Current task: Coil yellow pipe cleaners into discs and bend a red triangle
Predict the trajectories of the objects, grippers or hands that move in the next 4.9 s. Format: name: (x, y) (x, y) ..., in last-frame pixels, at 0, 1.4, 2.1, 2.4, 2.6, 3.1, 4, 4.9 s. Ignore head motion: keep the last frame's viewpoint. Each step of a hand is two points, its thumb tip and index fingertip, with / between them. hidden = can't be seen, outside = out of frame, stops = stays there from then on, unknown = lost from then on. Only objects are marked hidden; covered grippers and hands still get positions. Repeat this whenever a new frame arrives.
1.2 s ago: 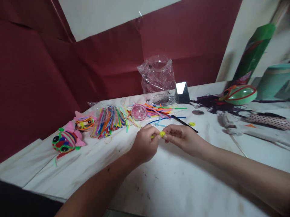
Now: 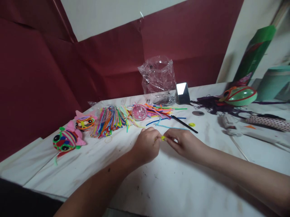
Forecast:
yellow pipe cleaner coil: (163, 138) (163, 135) (163, 139) (163, 134) (163, 134) (161, 135) (164, 131) (164, 132)
left hand: (159, 139)/(161, 143) (158, 138)/(161, 141) (160, 136)/(161, 139) (163, 135)/(162, 136) (165, 139)/(163, 139) (161, 140)/(161, 140) (166, 134)/(167, 138) (159, 133)/(158, 139)
right hand: (168, 139)/(165, 142) (164, 137)/(166, 141) (164, 137)/(165, 143) (164, 133)/(166, 140) (165, 134)/(165, 140) (164, 135)/(166, 141) (168, 129)/(172, 137) (166, 131)/(171, 139)

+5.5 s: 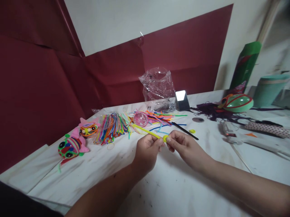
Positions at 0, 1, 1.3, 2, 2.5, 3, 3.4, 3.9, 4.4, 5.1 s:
yellow pipe cleaner coil: (164, 139) (163, 139) (163, 142) (163, 139) (164, 145) (163, 140) (164, 144) (165, 137) (165, 137) (164, 141)
left hand: (162, 139)/(162, 145) (161, 139)/(162, 143) (163, 144)/(163, 146) (163, 142)/(163, 145) (164, 147)/(164, 149) (164, 143)/(162, 145) (163, 145)/(164, 148) (166, 144)/(165, 143) (163, 140)/(162, 143) (161, 142)/(162, 144)
right hand: (167, 138)/(172, 146) (164, 140)/(168, 148) (169, 145)/(170, 149) (167, 141)/(170, 147) (169, 145)/(170, 150) (166, 140)/(168, 145) (169, 145)/(168, 150) (166, 138)/(170, 144) (166, 137)/(170, 144) (166, 142)/(171, 149)

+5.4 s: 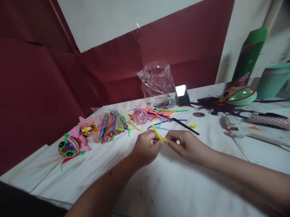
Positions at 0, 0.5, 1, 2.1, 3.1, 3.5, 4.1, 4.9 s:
yellow pipe cleaner coil: (164, 139) (163, 136) (164, 142) (162, 141) (164, 134) (164, 132) (164, 136) (164, 137)
left hand: (161, 142)/(161, 144) (162, 138)/(162, 139) (162, 143)/(162, 147) (163, 143)/(162, 144) (161, 137)/(161, 137) (162, 136)/(162, 139) (160, 138)/(159, 142) (161, 138)/(159, 142)
right hand: (166, 141)/(169, 146) (166, 138)/(169, 144) (169, 143)/(171, 149) (168, 143)/(167, 148) (165, 134)/(167, 142) (166, 133)/(167, 141) (166, 138)/(169, 144) (166, 139)/(168, 144)

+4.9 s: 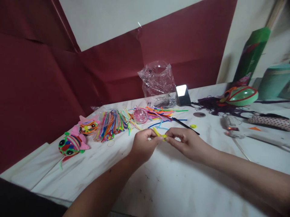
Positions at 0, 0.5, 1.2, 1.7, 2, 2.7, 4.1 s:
left hand: (161, 138)/(159, 141) (161, 138)/(158, 140) (162, 137)/(158, 141) (162, 136)/(161, 138) (160, 135)/(158, 140) (163, 142)/(161, 146) (162, 146)/(160, 149)
right hand: (166, 138)/(168, 144) (164, 140)/(164, 144) (163, 136)/(166, 142) (165, 132)/(169, 139) (165, 134)/(170, 140) (168, 143)/(171, 148) (168, 146)/(171, 152)

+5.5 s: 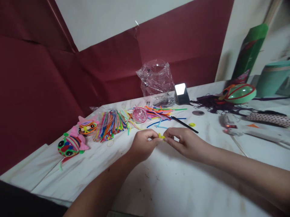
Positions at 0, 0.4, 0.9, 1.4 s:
yellow pipe cleaner coil: (162, 137) (161, 143) (163, 142) (164, 138)
left hand: (162, 140)/(158, 145) (162, 146)/(160, 150) (163, 144)/(161, 147) (163, 138)/(160, 141)
right hand: (167, 139)/(167, 144) (167, 146)/(167, 152) (167, 140)/(166, 144) (166, 136)/(167, 142)

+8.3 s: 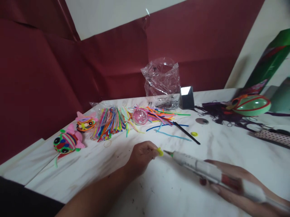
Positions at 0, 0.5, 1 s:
white hot glue gun: (222, 179) (241, 140) (237, 143)
right hand: (213, 180)/(201, 171) (250, 145)/(252, 146) (249, 140)/(244, 134)

